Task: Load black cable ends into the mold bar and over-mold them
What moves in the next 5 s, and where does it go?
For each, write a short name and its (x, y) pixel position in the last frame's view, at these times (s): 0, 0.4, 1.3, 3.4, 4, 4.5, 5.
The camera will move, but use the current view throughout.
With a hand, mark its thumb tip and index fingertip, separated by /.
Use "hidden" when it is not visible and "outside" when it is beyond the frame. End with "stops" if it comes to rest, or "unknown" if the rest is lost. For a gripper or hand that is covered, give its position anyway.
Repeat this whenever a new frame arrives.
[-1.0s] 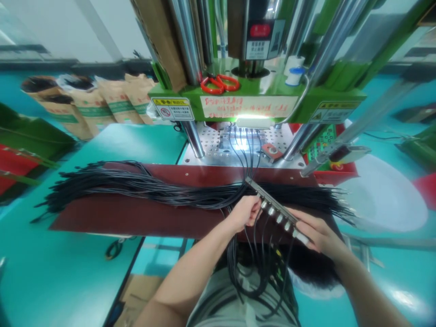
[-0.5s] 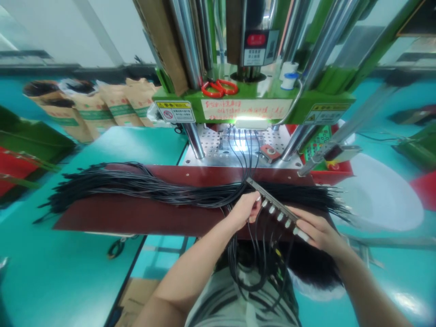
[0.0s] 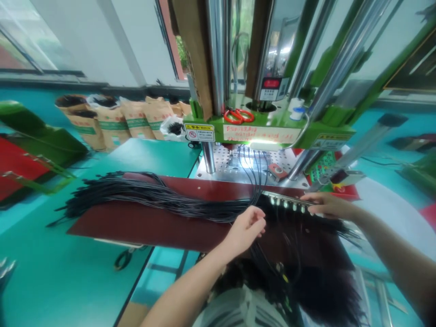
metal mold bar: (287, 199) (265, 194) (268, 193) stops
metal mold bar: (248, 153) (248, 153) hidden (261, 160) (261, 168) (267, 182) (261, 183)
small bunch of black cables: (283, 238) (271, 220) (278, 220) stops
small bunch of black cables: (255, 176) (255, 176) (256, 180) (271, 191) (253, 220) (158, 163) (188, 173)
left hand: (265, 221)/(265, 218) (243, 196)/(243, 197) (251, 178)/(250, 180) (271, 169)/(281, 174) (261, 234)/(259, 247) (162, 154)/(171, 155) (185, 156)/(179, 155)
right hand: (307, 208)/(299, 203) (281, 195)/(276, 195) (247, 150)/(247, 147) (280, 145)/(276, 150) (285, 159)/(285, 161) (288, 185)/(287, 181) (293, 189)/(281, 188)

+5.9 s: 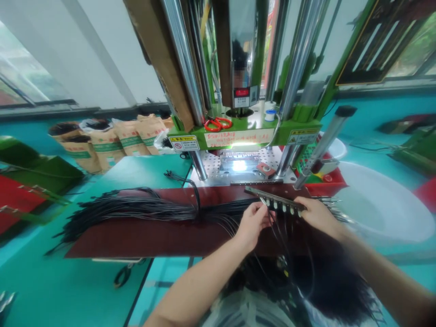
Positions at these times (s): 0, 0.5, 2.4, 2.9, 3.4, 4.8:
small bunch of black cables: (281, 238) (288, 238) (250, 177) (253, 179) (250, 180) (249, 179)
left hand: (268, 203)/(266, 206) (268, 201)/(268, 209) (252, 165)/(257, 165) (250, 164)/(254, 165) unknown
right hand: (303, 211)/(294, 210) (312, 213)/(298, 207) unknown

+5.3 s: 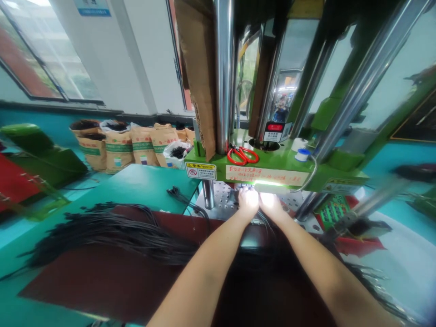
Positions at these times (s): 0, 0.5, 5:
small bunch of black cables: (266, 224) (265, 218) (277, 238)
right hand: (258, 194)/(258, 194) (258, 197)/(259, 193) outside

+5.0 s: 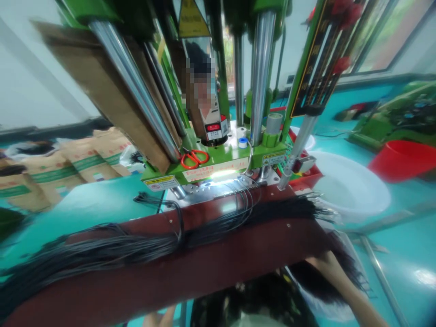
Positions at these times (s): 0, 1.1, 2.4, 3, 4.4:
small bunch of black cables: hidden hidden (317, 203) (301, 214) (300, 277)
right hand: (301, 251)/(303, 247) (318, 251)/(314, 235) (330, 189)/(323, 186) (325, 208)/(315, 209) (294, 202)/(286, 200)

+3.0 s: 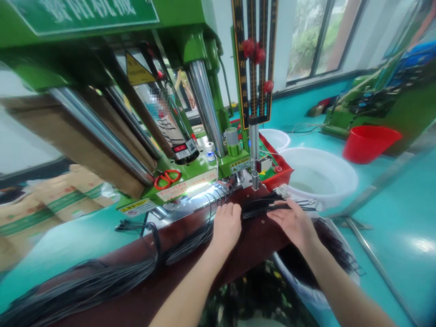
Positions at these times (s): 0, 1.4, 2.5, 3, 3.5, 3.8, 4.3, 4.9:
metal mold bar: hidden hidden hidden (219, 197) (244, 200) (250, 209) (247, 208) (246, 210)
small bunch of black cables: (267, 208) (265, 265) (265, 275) (236, 278) (238, 286) (246, 284) (250, 284) (249, 287)
left hand: (235, 212)/(238, 213) (257, 231)/(258, 239) (261, 223)/(265, 233) (226, 225)/(229, 235) (232, 228)/(232, 236) (249, 227)/(246, 235) (255, 229)/(253, 234) (251, 228)/(250, 236)
right hand: (285, 198)/(277, 201) (252, 199)/(248, 198) (234, 225)/(226, 229) (239, 191)/(233, 189) (258, 212)/(260, 213) (259, 218)/(255, 221) (257, 223)/(253, 218) (257, 224)/(255, 215)

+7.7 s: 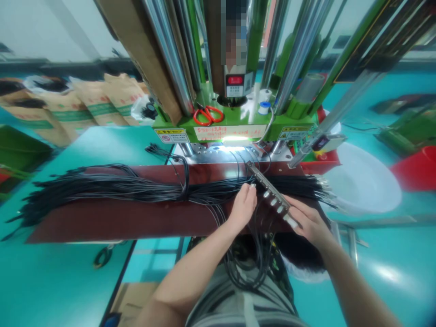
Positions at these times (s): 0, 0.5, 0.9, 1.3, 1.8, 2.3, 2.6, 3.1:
metal mold bar: (272, 192) (270, 194) (269, 194) (273, 192) (271, 195) (271, 195) (268, 197) (305, 188)
small bunch of black cables: (260, 245) (260, 247) (260, 247) (263, 245) (262, 245) (261, 245) (259, 245) (280, 234)
left hand: (256, 186)/(255, 197) (258, 192)/(256, 200) (258, 190)/(256, 200) (240, 188)/(242, 196) (251, 188)/(250, 197) (251, 188)/(250, 197) (250, 188)/(248, 197) (262, 196)/(263, 188)
right hand: (288, 207)/(279, 197) (286, 208)/(276, 198) (284, 210)/(275, 199) (288, 206)/(280, 197) (287, 209)/(278, 199) (287, 210)/(277, 199) (284, 212)/(276, 199) (323, 208)/(316, 197)

